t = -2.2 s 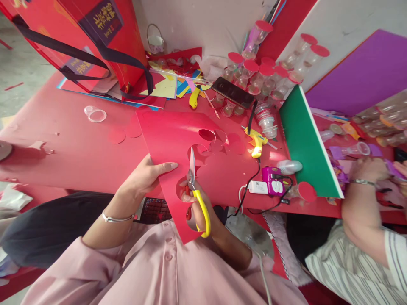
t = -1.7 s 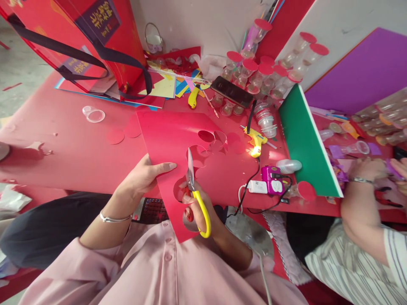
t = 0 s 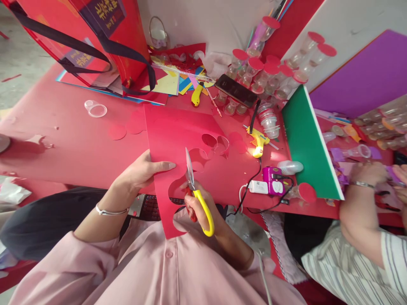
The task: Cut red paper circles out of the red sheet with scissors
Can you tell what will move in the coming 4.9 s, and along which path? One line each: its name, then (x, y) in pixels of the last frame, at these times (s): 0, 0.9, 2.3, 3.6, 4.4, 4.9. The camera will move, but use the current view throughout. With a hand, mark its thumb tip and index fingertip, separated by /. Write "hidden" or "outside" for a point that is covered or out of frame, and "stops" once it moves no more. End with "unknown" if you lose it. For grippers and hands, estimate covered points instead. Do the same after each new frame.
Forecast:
yellow and red handled scissors: (195, 190) (193, 190) (192, 190) (190, 192) (190, 192) (181, 186)
red paper sheet: (177, 150) (176, 151) (174, 150) (173, 152) (172, 152) (168, 154)
left hand: (179, 167)/(178, 155) (176, 168)/(175, 158) (172, 167)/(172, 158) stops
right hand: (187, 197)/(187, 198) (186, 197)/(186, 197) (185, 197)/(181, 194) (185, 199)/(181, 199) (183, 199)/(180, 198) (170, 193)/(167, 189)

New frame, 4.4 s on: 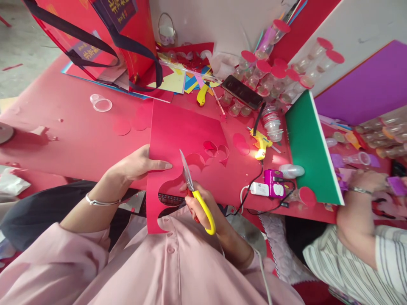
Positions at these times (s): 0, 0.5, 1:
yellow and red handled scissors: (193, 191) (185, 185) hidden
red paper sheet: (178, 150) (174, 152) (169, 153)
right hand: (186, 198)/(183, 196) (173, 191)/(170, 187) unknown

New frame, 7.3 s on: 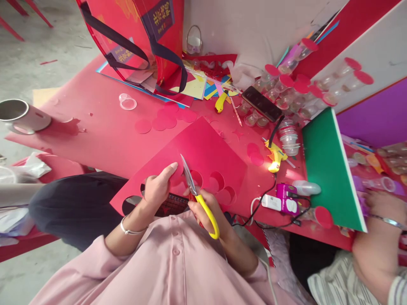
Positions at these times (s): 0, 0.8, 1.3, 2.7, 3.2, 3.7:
red paper sheet: hidden (190, 164) (192, 164) (187, 165) (198, 165) (199, 169)
right hand: (189, 203)/(185, 199) (191, 204)/(188, 203) (190, 204)/(186, 201) (195, 201)/(189, 199) (198, 204)/(189, 201) unknown

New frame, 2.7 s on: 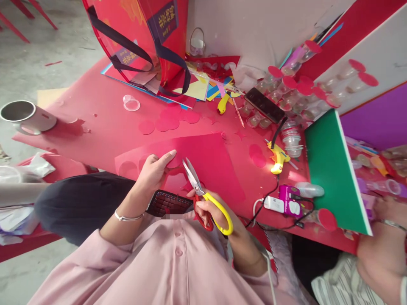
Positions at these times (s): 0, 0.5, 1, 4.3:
red paper sheet: (191, 166) (201, 166) (203, 170) (198, 172)
left hand: (178, 149)/(169, 160) (186, 150)/(170, 159) (189, 159)/(169, 174) (185, 165)/(174, 182)

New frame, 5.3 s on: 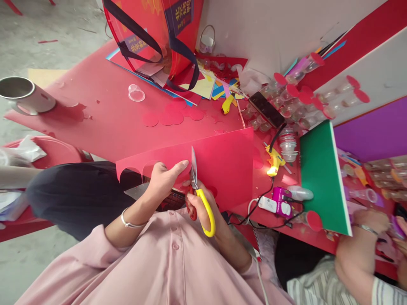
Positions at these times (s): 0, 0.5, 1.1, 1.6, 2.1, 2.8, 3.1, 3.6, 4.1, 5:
yellow and red handled scissors: hidden hidden (200, 190) (201, 189) (202, 188) (203, 189) (204, 188) (203, 187) (206, 185) (212, 176)
red paper sheet: (200, 168) (202, 168) (204, 169) (205, 169) (206, 170) (206, 171) (206, 170) (206, 171) (208, 171) (220, 162)
left hand: (188, 160)/(173, 178) (190, 160)/(172, 176) (190, 158)/(177, 169) (190, 158)/(181, 168) (190, 157)/(182, 165) (190, 158)/(182, 164) (188, 152)/(181, 165) (190, 153)/(176, 165) (190, 154)/(180, 162) (196, 141)/(186, 146)

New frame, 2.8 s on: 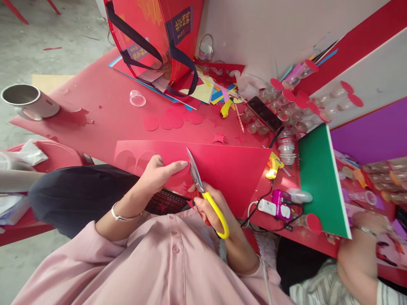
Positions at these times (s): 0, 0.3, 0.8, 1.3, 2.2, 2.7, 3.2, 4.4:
yellow and red handled scissors: (202, 192) (203, 191) (202, 190) (205, 188) (211, 179) (224, 178) (230, 173) (230, 168)
red paper sheet: (205, 174) (205, 174) (205, 174) (207, 174) (218, 165) (241, 165) (244, 161) (239, 154)
left hand: (189, 161)/(181, 168) (187, 156)/(180, 168) (189, 156)/(176, 168) (190, 157)/(179, 165) (195, 145)/(185, 149) (234, 144)/(218, 150) (238, 141)/(224, 148) (237, 138)/(223, 146)
right hand: (195, 198)/(190, 195) (195, 198)/(190, 195) (195, 197)/(190, 192) (198, 194)/(193, 192) (203, 184)/(198, 180) (216, 182)/(211, 176) (223, 176)/(217, 171) (222, 171)/(218, 168)

